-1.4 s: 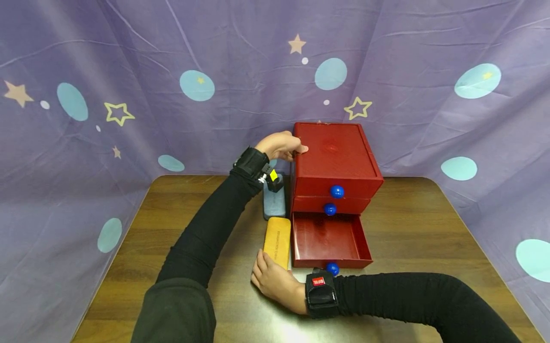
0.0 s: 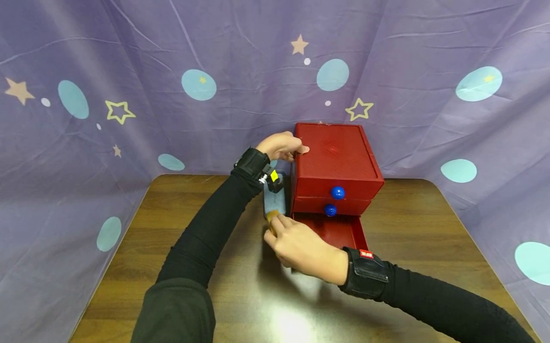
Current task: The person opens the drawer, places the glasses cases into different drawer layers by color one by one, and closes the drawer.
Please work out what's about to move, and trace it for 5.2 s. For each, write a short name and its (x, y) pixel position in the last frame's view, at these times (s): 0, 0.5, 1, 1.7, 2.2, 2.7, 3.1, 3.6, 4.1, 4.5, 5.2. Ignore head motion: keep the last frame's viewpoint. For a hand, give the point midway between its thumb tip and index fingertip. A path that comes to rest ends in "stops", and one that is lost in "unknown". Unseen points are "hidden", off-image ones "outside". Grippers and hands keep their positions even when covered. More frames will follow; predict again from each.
yellow glasses case: (275, 221) (302, 225) (332, 231) (349, 232) (347, 231) (344, 235) (342, 232) (342, 229) (340, 227) stops
right hand: (280, 242) (307, 234) (339, 236) (356, 232) (354, 234) (356, 245) (354, 243) (355, 244) (350, 242) (347, 240) (342, 238)

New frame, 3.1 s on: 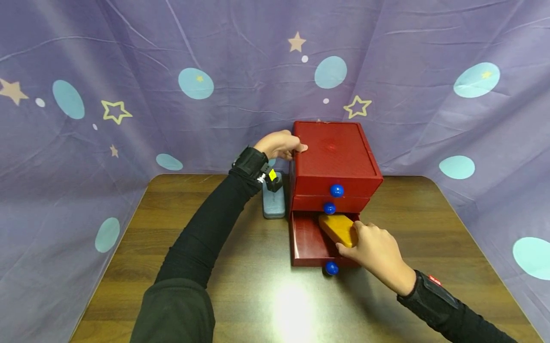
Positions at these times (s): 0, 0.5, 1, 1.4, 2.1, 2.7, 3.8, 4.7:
right hand: (353, 241) (354, 242) (349, 240) (346, 238) (341, 237) stops

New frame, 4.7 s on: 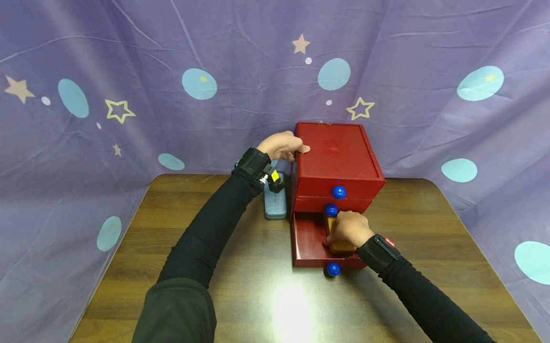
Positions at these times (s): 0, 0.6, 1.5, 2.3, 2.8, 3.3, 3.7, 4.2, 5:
yellow glasses case: (338, 230) (339, 231) (345, 240) stops
right hand: (340, 236) (338, 238) (339, 234) (283, 225) (267, 214) (266, 202) (266, 198) (272, 196) (277, 195)

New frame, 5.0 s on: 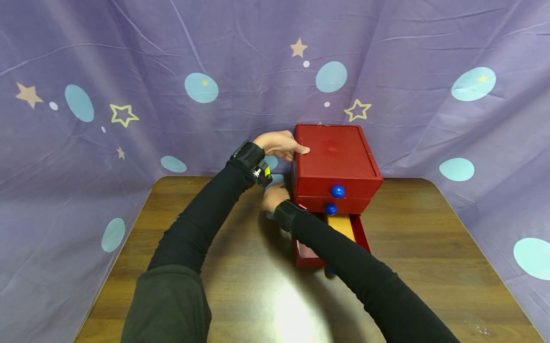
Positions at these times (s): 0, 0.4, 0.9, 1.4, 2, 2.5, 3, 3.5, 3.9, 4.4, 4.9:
blue glasses case: (275, 190) (275, 190) (274, 193) (272, 196) (269, 199) (267, 205) (271, 218) (277, 226) (290, 226) (306, 217) (323, 216)
right hand: (277, 196) (271, 206) (274, 205) (275, 207) (272, 202) (271, 205) (276, 216) (281, 227) (292, 225) (313, 217) (331, 216)

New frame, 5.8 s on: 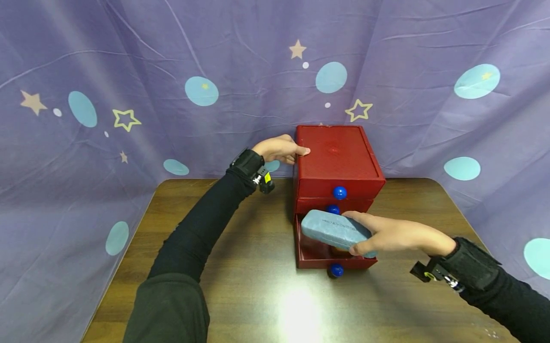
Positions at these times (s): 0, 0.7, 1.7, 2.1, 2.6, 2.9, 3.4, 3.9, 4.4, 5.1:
blue glasses case: (338, 232) (339, 237) (329, 235) (325, 234) (321, 235) (320, 235) (319, 232) stops
right hand: (350, 234) (352, 237) (340, 236) (334, 240) (327, 242) (325, 245) (320, 241) (319, 241) (318, 240) (314, 242)

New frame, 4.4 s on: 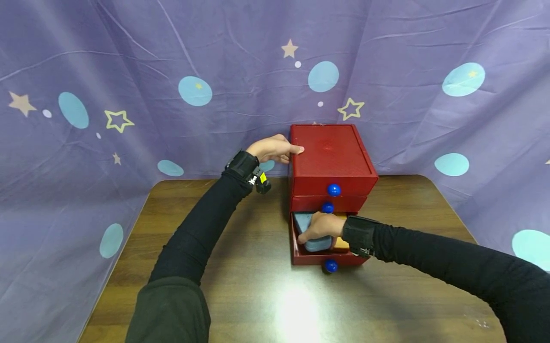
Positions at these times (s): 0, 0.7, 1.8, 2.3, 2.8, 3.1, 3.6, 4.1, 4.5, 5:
right hand: (313, 238) (309, 240) (307, 236) (308, 239) (310, 240) (312, 244) (320, 249) (320, 253) (323, 271) (326, 283)

